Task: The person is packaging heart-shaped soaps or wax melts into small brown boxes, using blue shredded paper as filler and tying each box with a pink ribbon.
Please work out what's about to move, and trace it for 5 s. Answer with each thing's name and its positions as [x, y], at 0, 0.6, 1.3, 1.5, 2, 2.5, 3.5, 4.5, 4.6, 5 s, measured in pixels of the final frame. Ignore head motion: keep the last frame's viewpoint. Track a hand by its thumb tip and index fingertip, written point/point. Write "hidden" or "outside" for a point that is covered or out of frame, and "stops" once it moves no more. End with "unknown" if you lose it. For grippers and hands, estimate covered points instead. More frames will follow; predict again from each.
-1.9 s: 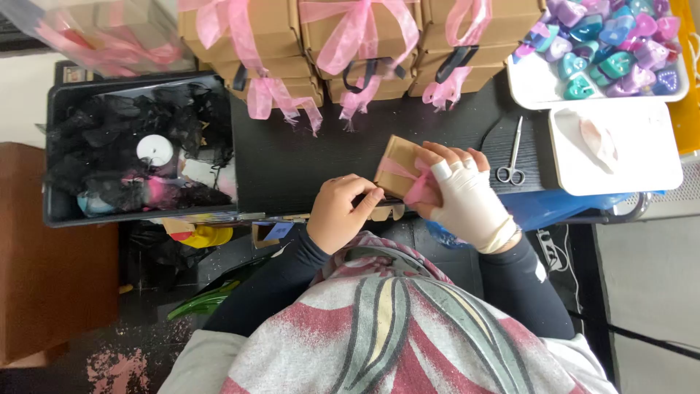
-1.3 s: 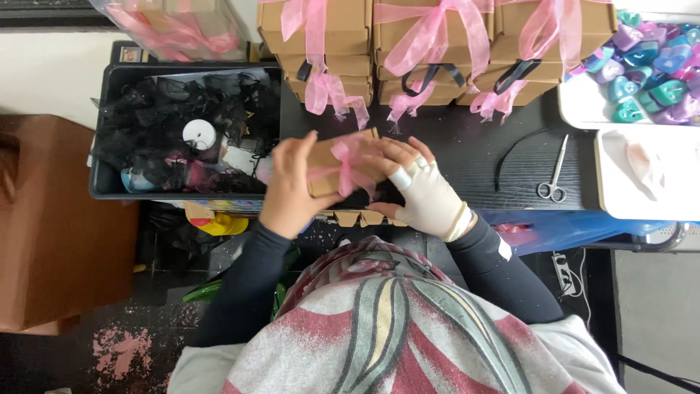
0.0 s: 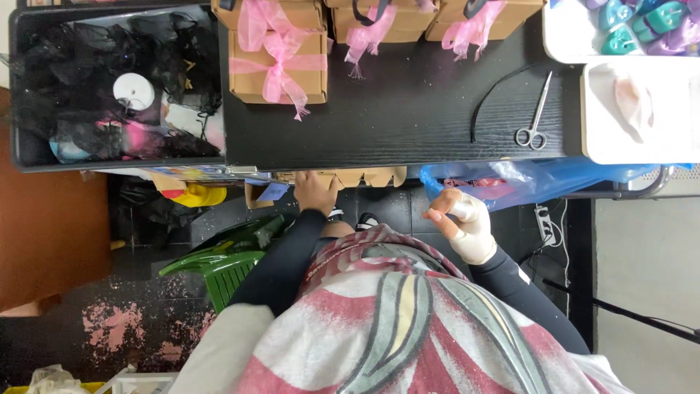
brown cardboard box with hinged lid: hidden hidden [410, 215] [444, 225] [430, 118] [435, 87] stops
left hand: [337, 177]/[313, 163] [342, 154]/[307, 152] [369, 197]/[361, 189] [395, 251]/[379, 206] [384, 150]/[395, 96] [398, 131]/[392, 117] [436, 196]/[449, 179] [427, 200]/[442, 168] [427, 197]/[441, 167] [451, 196]/[448, 168]
right hand: [429, 215]/[431, 221] [441, 217]/[443, 220] [450, 203]/[448, 199] [506, 189]/[503, 185] [502, 131]/[576, 103] [445, 213]/[468, 185] [471, 195]/[452, 197] [442, 193]/[444, 186] [460, 187]/[458, 183] [481, 170]/[472, 165]

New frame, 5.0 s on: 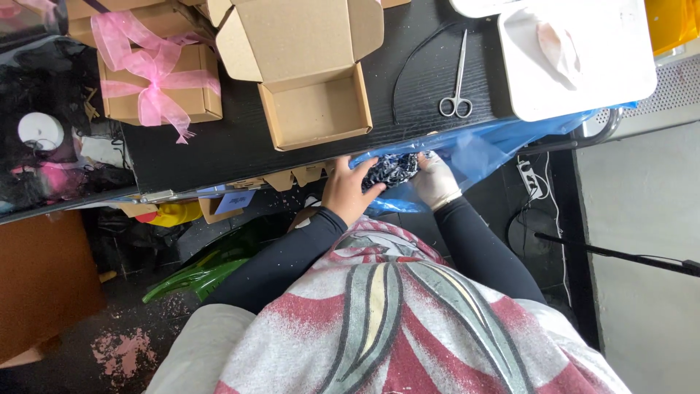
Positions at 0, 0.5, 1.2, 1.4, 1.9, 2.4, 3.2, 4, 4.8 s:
clump of blue, black and white shredded paper: [392, 170] [388, 171] [425, 163] [408, 160] [400, 166] [406, 164] [450, 153] [451, 172] [363, 195]
left hand: [383, 187]/[374, 159] [379, 190]/[368, 181] [372, 193]/[362, 184] [381, 190]/[367, 152] [378, 190]/[376, 180] [376, 188]/[368, 183] [369, 190]/[363, 180] [374, 183]/[377, 170] [380, 211]/[381, 155]
right hand: [418, 152]/[408, 147] [380, 187]/[382, 170] [463, 132]/[456, 133] [430, 143]/[422, 138] [420, 138]/[402, 144] [421, 162]/[411, 149] [462, 128]/[445, 129] [460, 152]/[444, 157] [362, 208]/[359, 192]

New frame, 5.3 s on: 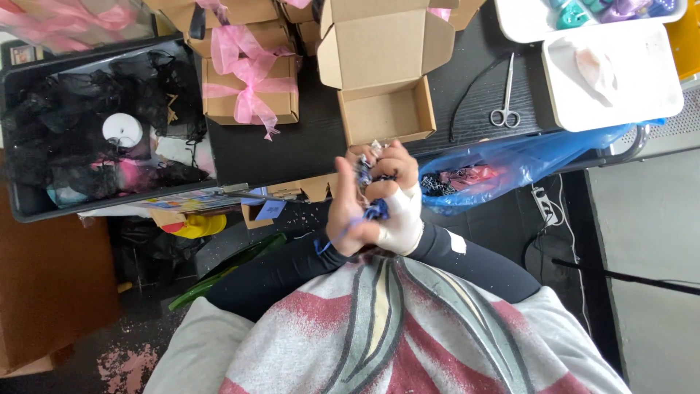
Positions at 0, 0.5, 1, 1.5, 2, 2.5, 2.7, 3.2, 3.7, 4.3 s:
clump of blue, black and white shredded paper: [369, 188] [353, 180] [363, 169] [368, 167] [385, 158] [374, 163] [383, 159] [354, 161] [356, 143] [359, 122]
left hand: [336, 160]/[374, 155] [304, 153]/[333, 99] [342, 143]/[378, 106] [355, 139]/[386, 124] [367, 148]/[380, 90] [330, 115]/[368, 88] [348, 121]/[387, 99] [327, 115]/[367, 112] [393, 137]/[396, 89] [365, 161]/[349, 144]
right hand: [341, 241]/[367, 193] [355, 207]/[345, 176] [360, 163]/[352, 123] [363, 145]/[346, 120] [358, 155]/[387, 137] [375, 159]/[366, 143] [395, 153]/[384, 129] [341, 194]/[341, 122] [400, 145]/[401, 129] [367, 169]/[366, 120]

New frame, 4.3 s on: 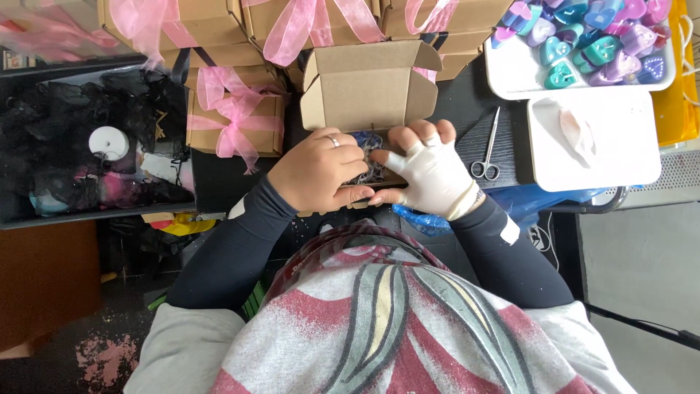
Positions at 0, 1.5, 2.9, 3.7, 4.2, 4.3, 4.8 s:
white wiping cloth: [576, 136] [576, 136] [576, 136] [577, 131] [610, 106] [606, 105] [585, 99]
left hand: [372, 196]/[357, 176] [366, 191]/[342, 180] [350, 189]/[338, 172] [375, 190]/[377, 180] [370, 178]/[369, 166] [370, 179]/[371, 166] [360, 175]/[361, 163]
right hand: [372, 201]/[376, 154] [388, 206]/[405, 173] [356, 208]/[359, 176] [559, 146]/[586, 126] [585, 91]/[585, 91] [559, 84]/[592, 84] [542, 86]/[574, 89]

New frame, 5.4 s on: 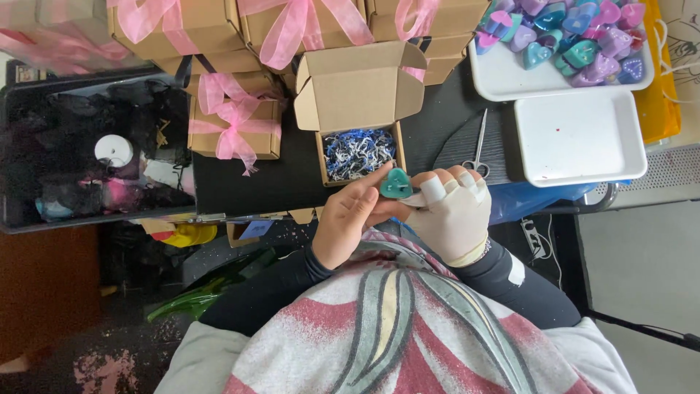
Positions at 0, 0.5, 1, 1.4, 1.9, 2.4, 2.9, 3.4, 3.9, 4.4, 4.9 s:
white wiping cloth: [415, 200] [417, 179] [400, 204] [399, 221] [424, 182] [396, 218] [396, 241] [506, 156] [597, 74] [595, 81] [502, 129]
teal heart-shaped soap: [396, 185] [382, 213] [383, 218] [383, 204] [391, 216] [399, 220] [382, 220] [308, 195] [299, 181] stops
lilac heart-shaped soap: [615, 43] [615, 43] [615, 43] [615, 43] [615, 43] [615, 43] [615, 43] [615, 43] [628, 39] [622, 40] [392, 209]
left hand: [371, 192]/[389, 168] [369, 214]/[370, 164] [370, 227]/[371, 165] [366, 212]/[389, 185] [378, 226]/[396, 199] [396, 233]/[408, 203] [390, 245]/[389, 200] [325, 205]/[308, 176] [313, 191]/[290, 159] [312, 195]/[300, 175] [385, 216]/[402, 186]
right hand: [383, 209]/[417, 185] [412, 186]/[412, 172] [402, 219]/[386, 201] [385, 217]/[388, 217] [442, 191]/[412, 168] [422, 230]/[380, 220] [404, 229]/[392, 245] [503, 133]/[498, 150] [620, 40]/[653, 33] [603, 49]/[629, 31] [399, 235]/[382, 190]

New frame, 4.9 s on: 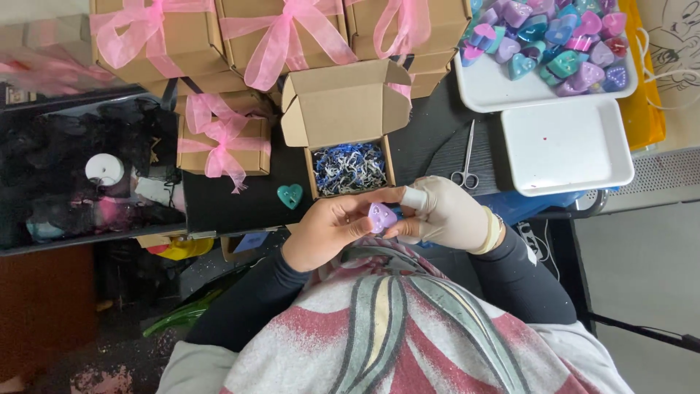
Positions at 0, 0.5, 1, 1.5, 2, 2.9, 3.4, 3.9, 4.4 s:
white wiping cloth: [484, 137] [368, 201] [390, 212] [394, 212] [370, 225] [371, 211] [443, 189] [545, 128] [546, 147]
lilac heart-shaped soap: [381, 217] [368, 223] [358, 213] [370, 206] [345, 207] [373, 225] [354, 215] [344, 215] [271, 208]
left hand: [374, 223]/[391, 193] [357, 228]/[357, 167] [356, 225]/[365, 187] [347, 221]/[361, 189] [356, 219]/[344, 186] [374, 238]/[381, 207] [366, 233]/[355, 193] [356, 232]/[339, 196] [282, 218]/[264, 194]
right hand: [388, 242]/[370, 199] [382, 204]/[358, 203] [368, 215]/[372, 197] [378, 210]/[378, 190] [363, 239]/[359, 207] [395, 216]/[360, 213] [454, 185]/[447, 179] [535, 137]/[554, 126] [425, 163]/[441, 145]

